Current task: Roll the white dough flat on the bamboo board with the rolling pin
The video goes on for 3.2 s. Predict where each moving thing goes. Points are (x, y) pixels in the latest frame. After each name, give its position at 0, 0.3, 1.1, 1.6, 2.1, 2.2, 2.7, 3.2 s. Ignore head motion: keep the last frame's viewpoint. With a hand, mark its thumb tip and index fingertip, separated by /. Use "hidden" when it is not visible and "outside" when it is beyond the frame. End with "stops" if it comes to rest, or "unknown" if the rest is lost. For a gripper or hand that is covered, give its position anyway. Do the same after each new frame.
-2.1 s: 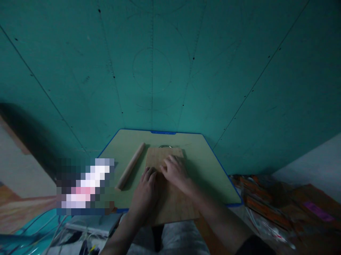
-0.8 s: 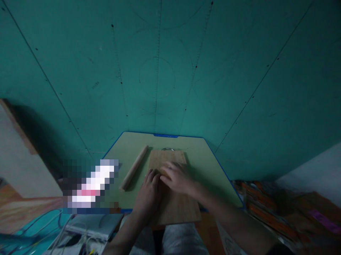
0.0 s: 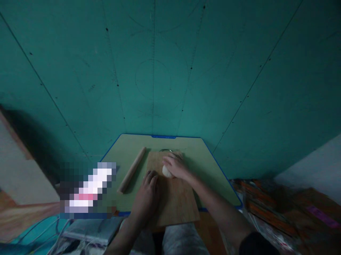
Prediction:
white dough ball: (167, 171) (170, 167) (176, 155) (175, 159) (174, 162) (171, 174) (169, 173) hidden
right hand: (165, 158)/(162, 158) (156, 167)/(156, 159) (176, 142)/(167, 150) (155, 166)/(156, 173) (173, 141)/(175, 153) (164, 151)/(168, 162) (165, 150)/(164, 157) (159, 158)/(165, 168)

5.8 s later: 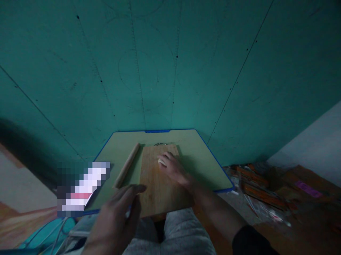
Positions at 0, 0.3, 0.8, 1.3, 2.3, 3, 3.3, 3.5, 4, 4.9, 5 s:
white dough ball: (162, 162) (164, 163) (164, 158) (163, 163) (161, 162) (159, 149) (157, 161) (155, 164) (165, 152) (159, 160) (157, 168)
left hand: (140, 199)/(144, 188) (161, 191)/(157, 177) (163, 192)/(157, 177) (162, 192)/(157, 177) stops
right hand: (160, 163)/(155, 159) (163, 158)/(157, 155) (159, 158)/(158, 158) (164, 153)/(160, 153) (156, 157)/(156, 150) (156, 134)/(158, 147) (149, 147)/(155, 158) (150, 152)/(153, 159) (160, 153)/(156, 147) (151, 161)/(155, 165) (153, 157)/(154, 165)

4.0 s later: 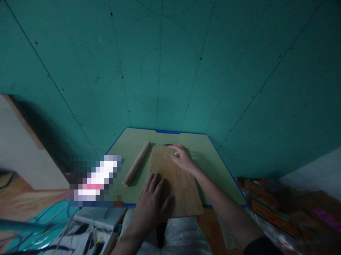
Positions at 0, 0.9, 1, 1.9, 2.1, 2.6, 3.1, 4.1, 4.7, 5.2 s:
white dough ball: (177, 155) (169, 162) (167, 170) (172, 162) (172, 167) hidden hidden hidden hidden (169, 168)
left hand: (169, 195)/(166, 180) (167, 195)/(165, 181) (167, 195)/(166, 181) (166, 195)/(165, 180) (164, 188)/(164, 176) (175, 168)/(177, 167) (180, 163)/(177, 169) (172, 169)/(175, 166) (175, 164)/(178, 165) (169, 175)/(168, 161)
right hand: (171, 155)/(168, 149) (162, 162)/(165, 166) (164, 158)/(164, 166) (168, 158)/(164, 159) (176, 149)/(168, 149) (182, 157)/(178, 153) (185, 155)/(181, 154) (181, 155)/(178, 156) (183, 155)/(179, 156) (168, 167)/(166, 158)

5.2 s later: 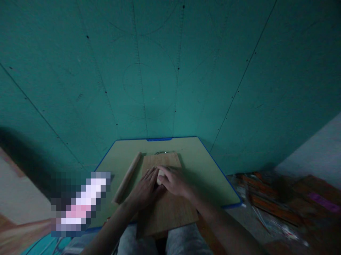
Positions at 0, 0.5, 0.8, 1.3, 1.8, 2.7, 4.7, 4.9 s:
left hand: (162, 184)/(160, 170) (160, 184)/(163, 169) (160, 186)/(162, 169) (167, 181)/(170, 167) (168, 179)/(171, 174) (176, 167)/(176, 166) (177, 165)/(173, 157) (159, 173)/(160, 165)
right hand: (159, 176)/(156, 167) (158, 183)/(159, 164) (161, 184)/(160, 169) (164, 183)/(163, 170) (171, 188)/(170, 167) unknown

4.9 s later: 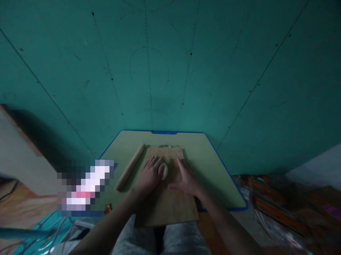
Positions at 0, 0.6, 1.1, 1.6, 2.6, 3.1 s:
left hand: (162, 166)/(164, 159) (164, 160)/(166, 158) (181, 159)/(179, 155) (182, 162)/(176, 158) (174, 172)/(178, 164) (175, 173)/(177, 163)
right hand: (168, 188)/(176, 158) (168, 187)/(176, 157) (173, 186)/(179, 159) (173, 184)/(179, 160) (176, 182)/(179, 159) (176, 182)/(179, 160)

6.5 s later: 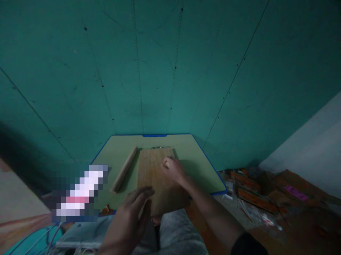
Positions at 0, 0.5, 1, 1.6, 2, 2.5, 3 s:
white dough ball: hidden hidden hidden (161, 166) (156, 167) (158, 174) (152, 170)
right hand: (163, 165)/(163, 167) (151, 161)/(152, 164) (153, 161)/(151, 162) (157, 165)/(153, 162) (152, 165)/(150, 164) (153, 169)/(150, 164) (151, 170)/(148, 169)

